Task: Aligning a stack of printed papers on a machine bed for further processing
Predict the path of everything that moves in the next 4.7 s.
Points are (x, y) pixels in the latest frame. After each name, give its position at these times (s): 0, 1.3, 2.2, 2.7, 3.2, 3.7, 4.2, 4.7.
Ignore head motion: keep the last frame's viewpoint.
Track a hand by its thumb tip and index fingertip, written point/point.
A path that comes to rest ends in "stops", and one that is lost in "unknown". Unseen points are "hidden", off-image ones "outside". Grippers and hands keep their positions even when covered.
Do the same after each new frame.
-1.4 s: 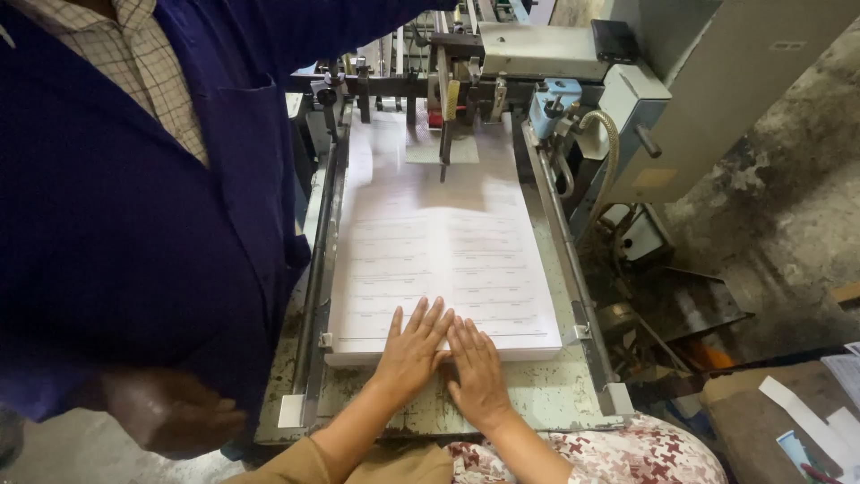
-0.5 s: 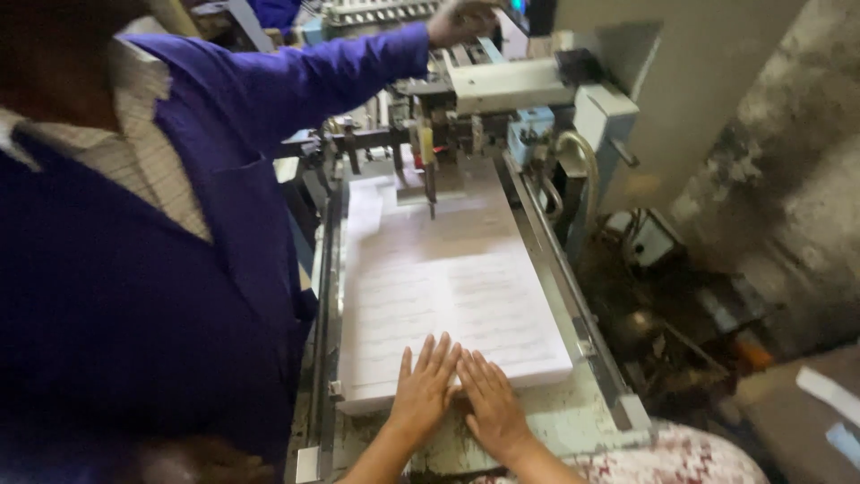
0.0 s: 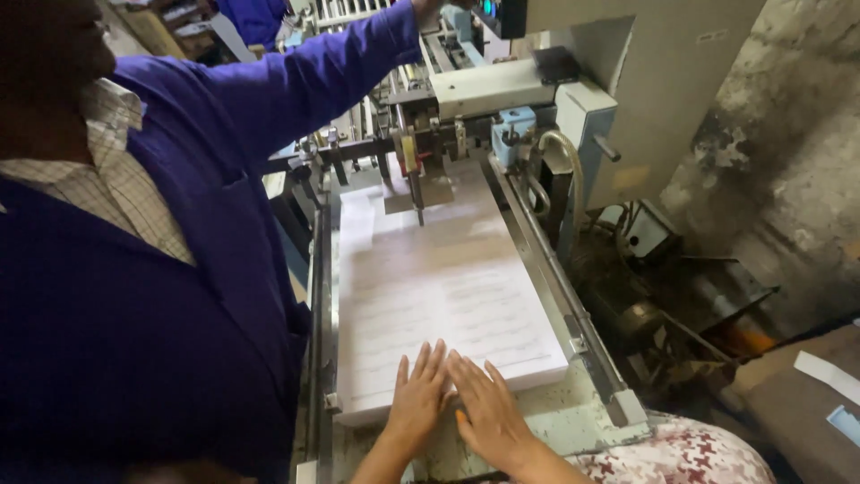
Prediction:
left hand: (455, 389)/(452, 352) (457, 389)/(454, 353) (452, 391)/(450, 356) (455, 390)/(453, 355) (458, 426)/(464, 377) (450, 452)/(466, 428) (445, 454)/(459, 437) (440, 447)/(447, 437)
right hand: (463, 411)/(446, 364) (465, 414)/(451, 372) (466, 418)/(449, 375) (467, 417)/(450, 374) (483, 420)/(458, 374) (471, 408)/(461, 380) (483, 421)/(476, 394) (481, 407)/(472, 381)

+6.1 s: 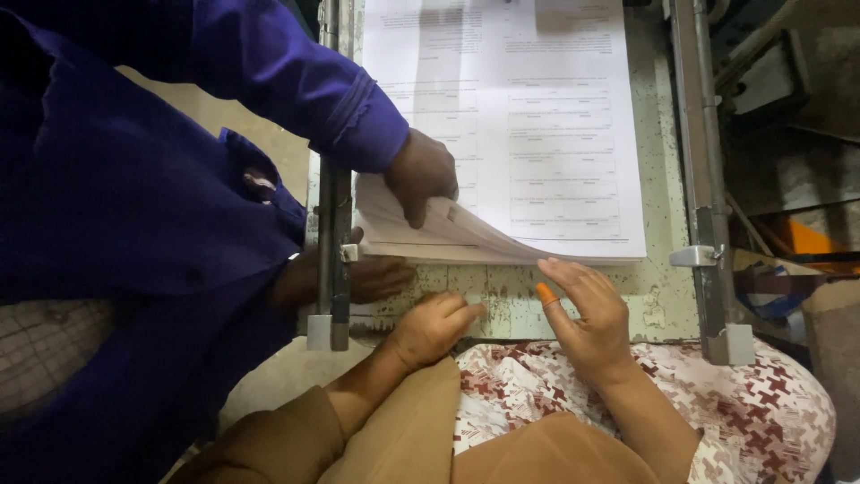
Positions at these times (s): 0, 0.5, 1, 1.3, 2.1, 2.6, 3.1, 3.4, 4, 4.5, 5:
left hand: (471, 317)/(482, 308) (473, 315)/(483, 306) (474, 314)/(483, 306) (473, 315)/(482, 307) (473, 313)/(481, 307) (473, 313)/(483, 306) (454, 308)/(440, 270) (451, 304)/(433, 264) (455, 304)/(437, 257) (456, 305)/(440, 256) (457, 302)/(445, 259)
right hand: (545, 291)/(538, 266) (543, 290)/(536, 267) (547, 291)/(537, 267) (544, 291)/(537, 268) (543, 291)/(535, 269) (543, 295)/(536, 270) (524, 333)/(524, 297) (523, 333)/(523, 300) (523, 344)/(522, 307) (517, 350)/(526, 306) (522, 346)/(530, 305)

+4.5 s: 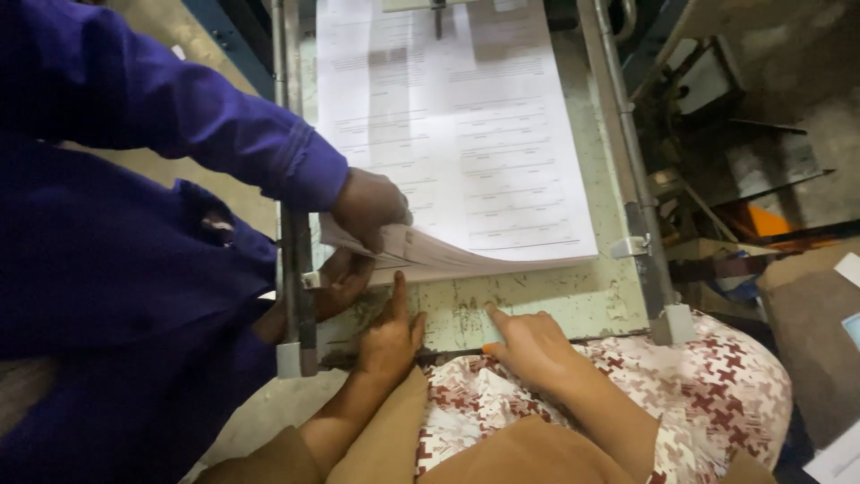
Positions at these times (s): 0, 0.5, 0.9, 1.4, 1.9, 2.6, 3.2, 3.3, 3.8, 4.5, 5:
left hand: (424, 320)/(402, 275) (426, 317)/(408, 277) (420, 315)/(413, 281) (421, 314)/(415, 280) (368, 278)/(396, 256) (382, 271)/(401, 243) (376, 274)/(396, 248) (392, 280)/(403, 243) (397, 271)/(388, 252) (423, 322)/(422, 291) (484, 261)/(492, 244)
right hand: (483, 355)/(489, 313) (486, 351)/(492, 312) (499, 341)/(501, 299) (537, 304)/(549, 248) (545, 337)/(546, 278) (536, 338)/(532, 281) (535, 344)/(529, 289) (536, 350)/(529, 292) (539, 344)/(530, 286) (534, 312)/(534, 274) (572, 250)/(590, 227)

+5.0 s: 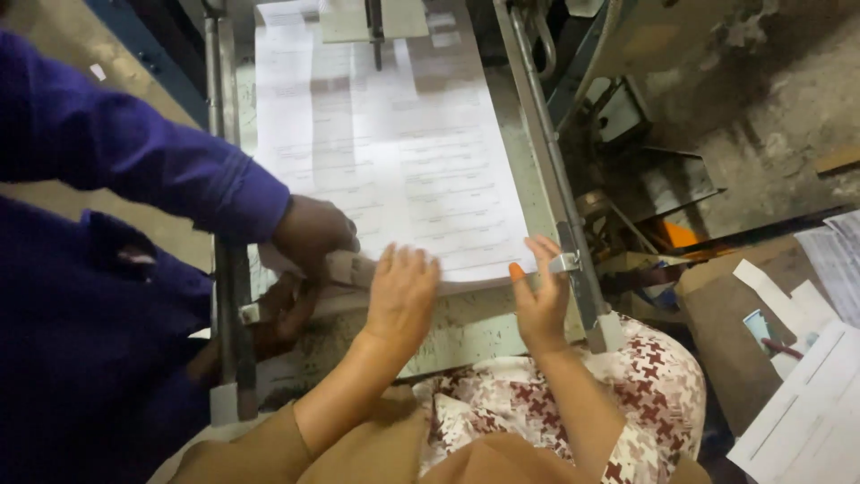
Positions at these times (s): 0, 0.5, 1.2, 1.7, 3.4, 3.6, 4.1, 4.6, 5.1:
large printed paper sheet: (382, 148) (382, 148) (385, 154) (388, 153) hidden (704, 28) (523, 233) (542, 288) (561, 299)
left hand: (428, 278)/(435, 262) (397, 291)/(405, 271) (414, 287)/(406, 292) (410, 292)/(408, 291) (419, 288)/(376, 248) (407, 278)/(395, 237) (435, 249)/(413, 237) (405, 275)/(445, 217) (528, 458)/(536, 401)
right hand: (509, 264)/(523, 242) (506, 262)/(536, 237) (485, 265)/(525, 230) (426, 270)/(422, 272) unknown

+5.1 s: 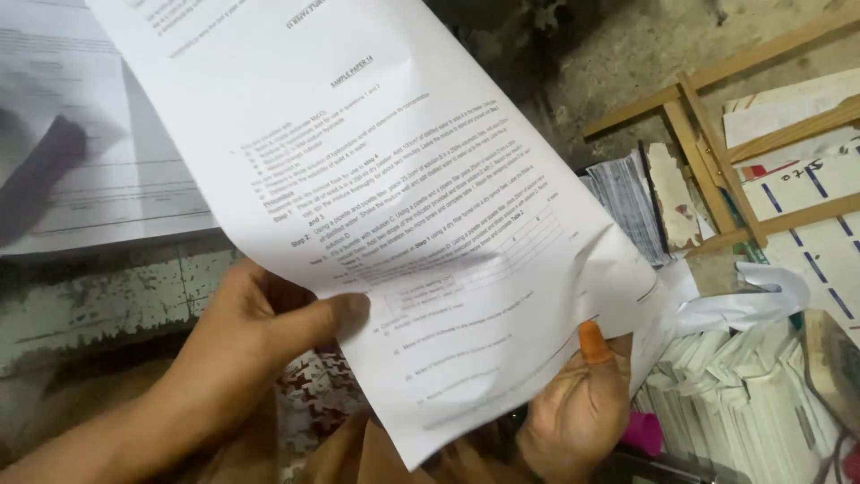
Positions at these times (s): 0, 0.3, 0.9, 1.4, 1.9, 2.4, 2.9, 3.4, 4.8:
large printed paper sheet: (396, 168) (394, 150) (391, 152) (382, 139) (356, 126) (445, 257) (443, 259) (440, 251) (405, 271)
left hand: (367, 312)/(375, 267) (351, 291)/(359, 242) (314, 279)/(333, 211) (259, 273)/(287, 194) (214, 272)/(242, 191) (204, 274)/(235, 187) (194, 275)/(228, 191) (181, 268)/(222, 181) (149, 274)/(189, 199)
right hand: (591, 333)/(625, 280) (597, 341)/(638, 283) (614, 348)/(651, 270) (586, 369)/(640, 271) (569, 368)/(633, 264) (566, 371)/(644, 267) (569, 368)/(655, 288) (558, 362)/(666, 267) (592, 363)/(608, 278)

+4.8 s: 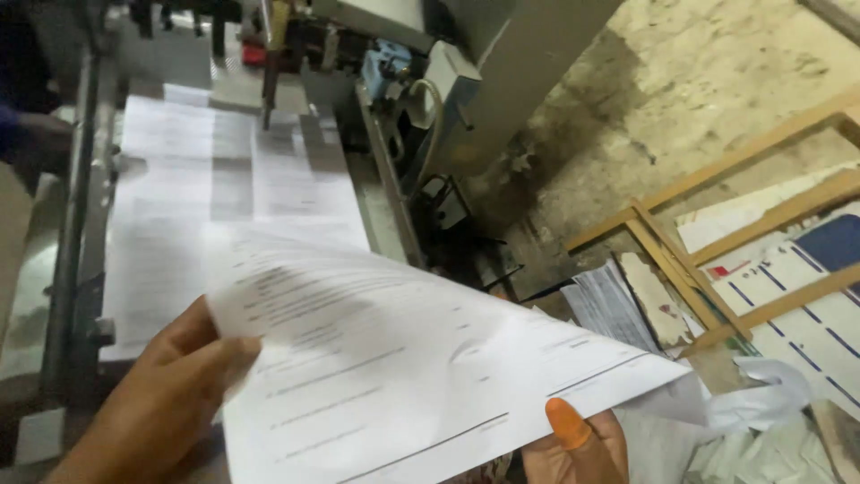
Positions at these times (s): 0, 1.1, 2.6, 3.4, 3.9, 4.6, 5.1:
large printed paper sheet: (423, 343) (337, 342) (316, 324) (319, 314) (346, 214) (277, 330) (271, 342)
left hand: (255, 349)/(280, 301) (161, 366)/(189, 317) (116, 456)/(129, 367) (82, 356)/(115, 297) (52, 171)/(66, 140) (29, 389)/(84, 338) (58, 383)/(98, 347)
right hand: (554, 398)/(566, 346) (514, 443)/(511, 402) (443, 479)/(434, 460) (407, 365)/(397, 370) (426, 291)/(429, 238) (344, 431)/(324, 461) (340, 432)/(331, 470)

